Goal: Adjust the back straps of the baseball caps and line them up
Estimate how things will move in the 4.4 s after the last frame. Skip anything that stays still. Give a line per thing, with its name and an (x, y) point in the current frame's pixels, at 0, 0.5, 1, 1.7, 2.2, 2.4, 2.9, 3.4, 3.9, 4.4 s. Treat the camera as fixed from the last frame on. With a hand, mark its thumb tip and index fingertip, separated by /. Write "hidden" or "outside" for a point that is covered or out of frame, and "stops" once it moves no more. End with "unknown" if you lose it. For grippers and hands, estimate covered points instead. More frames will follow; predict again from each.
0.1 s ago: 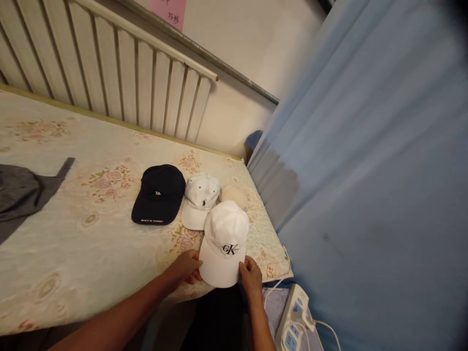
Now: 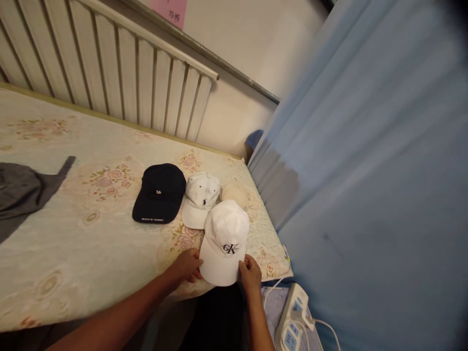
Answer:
gray "Always" baseball cap: (13, 196) (13, 196) (13, 196) outside (58, 205) (62, 203) (79, 196) (117, 213) (102, 255) (110, 253)
left hand: (203, 263)/(201, 261) (186, 269)/(185, 265) (50, 281)/(45, 283) outside (8, 226)/outside (5, 220)/(3, 206) outside/(9, 196) outside/(39, 226) outside/(24, 217) outside/(20, 216)
right hand: (242, 261)/(242, 256) (248, 264)/(251, 259) (189, 282)/(190, 277) (149, 272)/(150, 267) (146, 271)/(149, 267) (148, 272)/(150, 268) (84, 217)/(92, 216) (96, 194)/(104, 185) (55, 231)/(64, 221) (96, 234)/(114, 214)

